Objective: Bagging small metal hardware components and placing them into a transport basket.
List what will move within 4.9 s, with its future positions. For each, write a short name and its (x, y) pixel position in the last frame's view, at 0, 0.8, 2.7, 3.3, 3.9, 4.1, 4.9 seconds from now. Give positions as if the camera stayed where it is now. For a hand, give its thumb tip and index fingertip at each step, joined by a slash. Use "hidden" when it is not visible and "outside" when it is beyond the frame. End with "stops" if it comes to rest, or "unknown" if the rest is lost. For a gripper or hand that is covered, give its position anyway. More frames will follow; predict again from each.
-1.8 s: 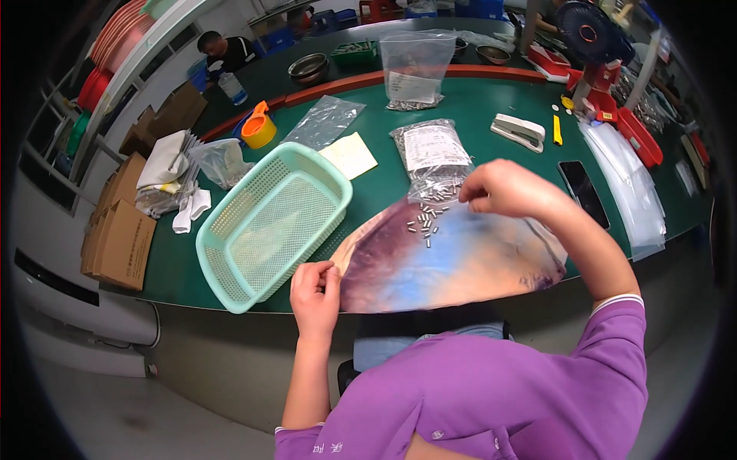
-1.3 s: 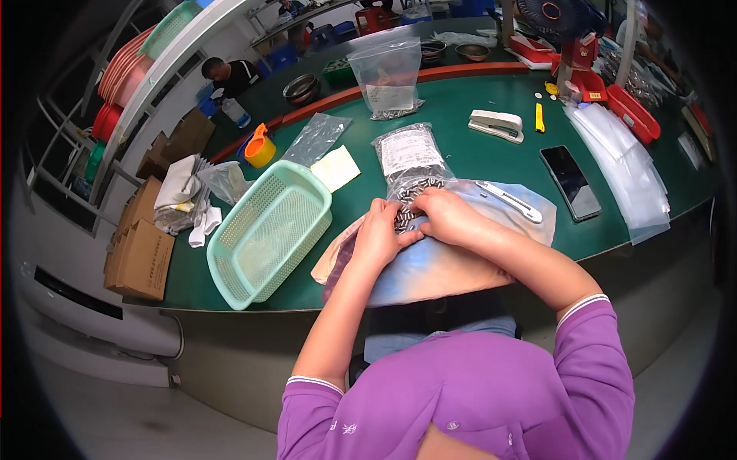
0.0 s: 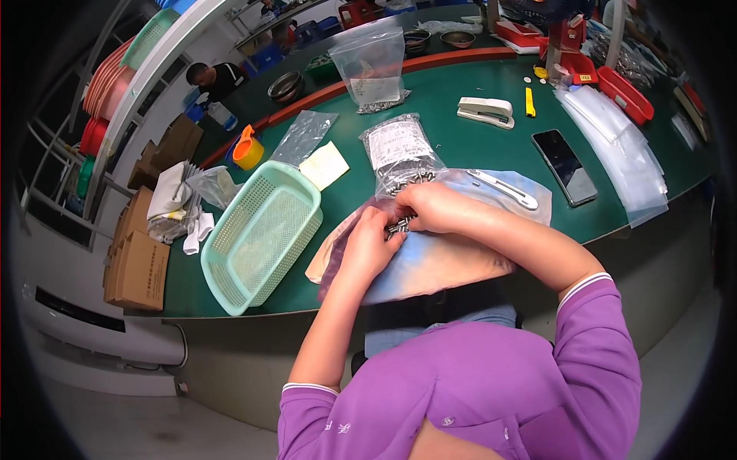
bunch of small metal pins: (400, 225) (399, 230) (395, 233) (401, 233) (388, 237) stops
left hand: (401, 237)/(392, 222) (407, 235)/(395, 225) (398, 236)/(393, 227) (397, 239)/(390, 233) (389, 247)/(383, 234) stops
right hand: (414, 226)/(404, 214) (425, 227)/(420, 217) (410, 228)/(405, 219) (423, 232)/(415, 225) (412, 211)/(402, 199) (406, 238)/(397, 226) (418, 185)/(417, 178)

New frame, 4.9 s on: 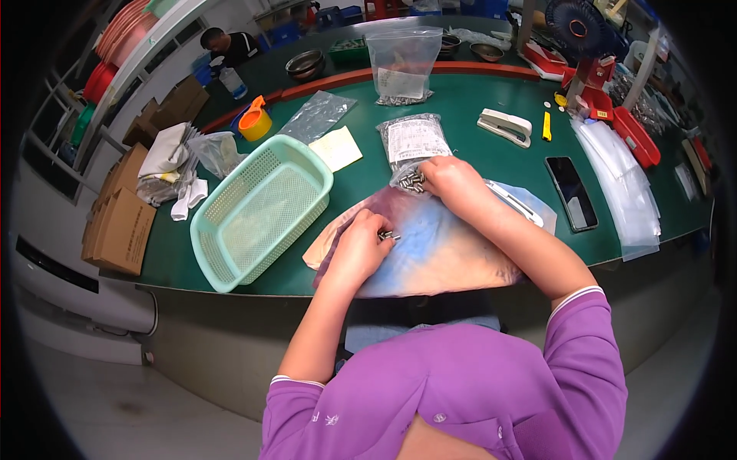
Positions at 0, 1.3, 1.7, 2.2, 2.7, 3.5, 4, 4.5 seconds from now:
full labelled zip bag of metal pins: (415, 147) (415, 147) (415, 147) (415, 147) (417, 152) (417, 153) (411, 150) (406, 104)
left hand: (389, 243)/(385, 229) (381, 248)/(375, 237) (375, 246)/(372, 238) (373, 245)/(371, 239) (408, 205)/(404, 200) (396, 195)/(396, 188) (397, 185)/(393, 182) (362, 75)/(356, 72)
right hand: (429, 186)/(429, 178) (418, 197)/(418, 188) (393, 245)/(390, 234) (396, 241)/(397, 233) (468, 170)/(468, 165) (485, 190)/(485, 187) (449, 183)/(450, 174) (436, 57)/(435, 55)

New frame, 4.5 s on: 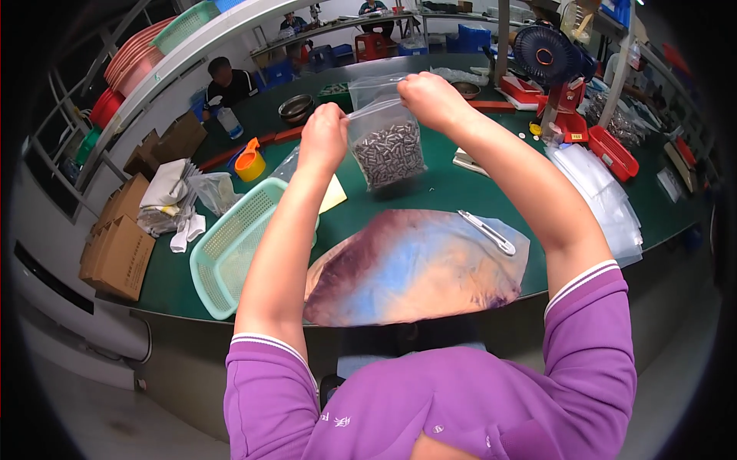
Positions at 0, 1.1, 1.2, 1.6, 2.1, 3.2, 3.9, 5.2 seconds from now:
full labelled zip bag of metal pins: (386, 147) (383, 210) (392, 219) (392, 240) (399, 244) (402, 245) (404, 240) (389, 222)
left hand: (345, 122)/(339, 119) (338, 194)/(342, 195) (344, 210)/(347, 215) (331, 232)/(339, 240) (353, 245)/(354, 253) (376, 256)/(369, 255) (400, 265)/(395, 261) (340, 193)/(332, 199)
right hand: (412, 101)/(410, 99) (400, 177)/(394, 174) (414, 191)/(408, 191) (425, 214)/(424, 223) (438, 218)/(439, 223) (437, 242)/(437, 234) (426, 260)/(427, 251) (365, 198)/(371, 187)

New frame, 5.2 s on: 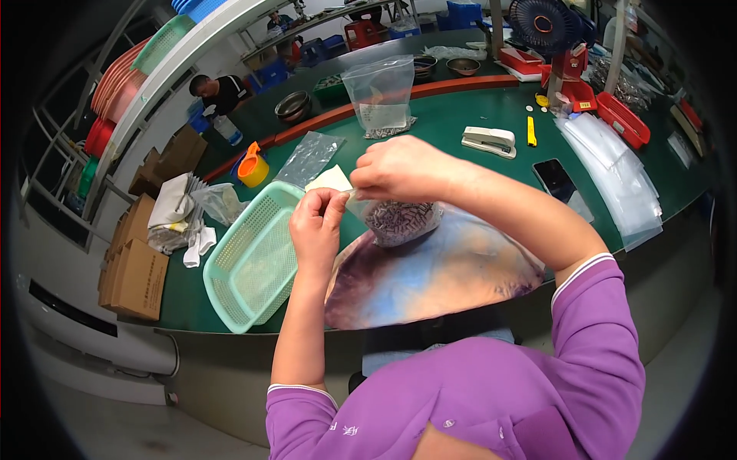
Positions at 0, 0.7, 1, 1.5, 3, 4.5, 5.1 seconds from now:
full labelled zip bag of metal pins: (400, 217) (364, 187) (378, 201) (374, 199) (375, 199) (367, 197) (367, 195)
white utility knife: (507, 217) (507, 217) (501, 212) (491, 204) (488, 173) (503, 190) (503, 190)
left hand: (343, 194)/(336, 200) (367, 202)/(339, 182) (358, 184)/(351, 167) (334, 178)/(348, 171) (349, 185)/(335, 174) (378, 209)/(345, 183) (364, 180)/(364, 175)
right hand: (371, 196)/(376, 183) (369, 136)/(364, 127) (369, 147)/(364, 139) (494, 209)/(500, 198) (499, 189)/(492, 166) (436, 184)/(442, 143) (381, 177)/(381, 164)

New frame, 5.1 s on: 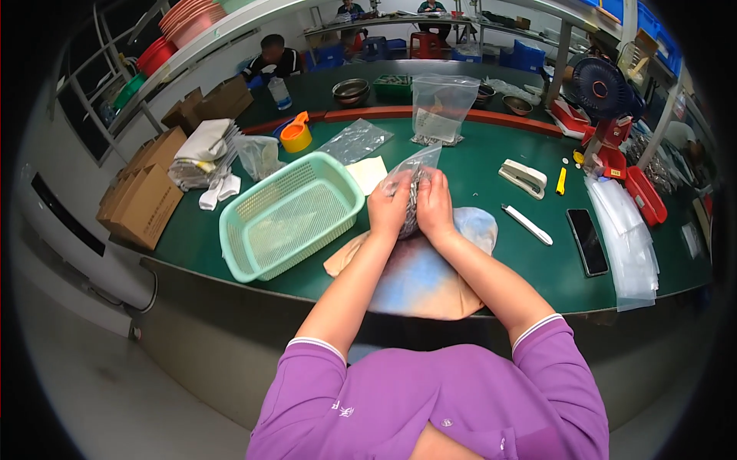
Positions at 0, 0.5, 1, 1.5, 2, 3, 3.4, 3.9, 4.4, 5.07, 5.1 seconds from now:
full labelled zip bag of metal pins: (411, 190) (413, 196) (411, 193) (413, 203) (412, 196) (383, 155) (383, 155) (399, 198) (293, 68) (342, 90) (350, 95)
green plastic basket: (291, 215) (282, 215) (188, 205) (196, 221) stops
clear zip bag with a few metal parts: (442, 109) (442, 109) (442, 109) (442, 109) (442, 109) (388, 98) (310, 220) (290, 230) (297, 213) (281, 216) (280, 216)
left hand: (408, 178)/(408, 173) (289, 253)/(281, 237) (202, 233)/(197, 222) (404, 246)/(396, 193) (428, 242)/(383, 199) (328, 175)/(327, 174) (294, 200)/(290, 196) (257, 210)/(272, 203) (271, 214)/(288, 186) (253, 225)/(271, 190) (251, 226)/(268, 192)
right hand: (424, 179)/(427, 169) (408, 223)/(443, 169) (411, 224)/(443, 173) (411, 249)/(447, 189) (417, 221)/(404, 171) (414, 90)/(412, 84) (334, 217)/(325, 200) (418, 212)/(433, 211) (321, 48)/(338, 63) (363, 57)/(368, 88) (368, 64)/(377, 93)

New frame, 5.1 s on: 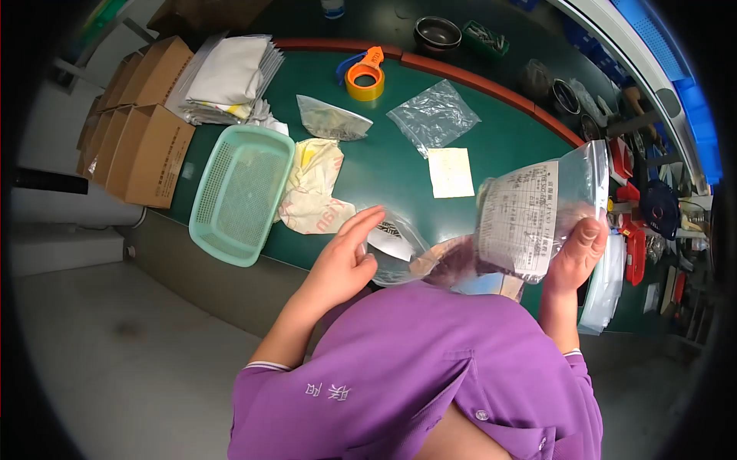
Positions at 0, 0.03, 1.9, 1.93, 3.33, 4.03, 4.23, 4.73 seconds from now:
full labelled zip bag of metal pins: (532, 215) (531, 214) (513, 217) stops
clear zip bag with a few metal parts: (395, 246) (394, 246) hidden hidden (454, 248) stops
white paper slip: (390, 243) (390, 243) (416, 214) (417, 216) (414, 205) (413, 212) (407, 222) (398, 270)
left hand: (370, 261)/(386, 217) (368, 262)/(383, 218) (406, 246)/(407, 218) (408, 249)/(409, 219) (382, 216)/(382, 219) (382, 219)/(389, 200) (373, 222)/(385, 210) (364, 252)/(380, 246)
right hand: (573, 219)/(550, 225) (568, 217)/(550, 227) (449, 197)/(432, 197) (449, 197)/(432, 198) (439, 230)/(431, 225) (445, 234)/(432, 226) (442, 244)/(427, 223) (444, 283)/(421, 265)

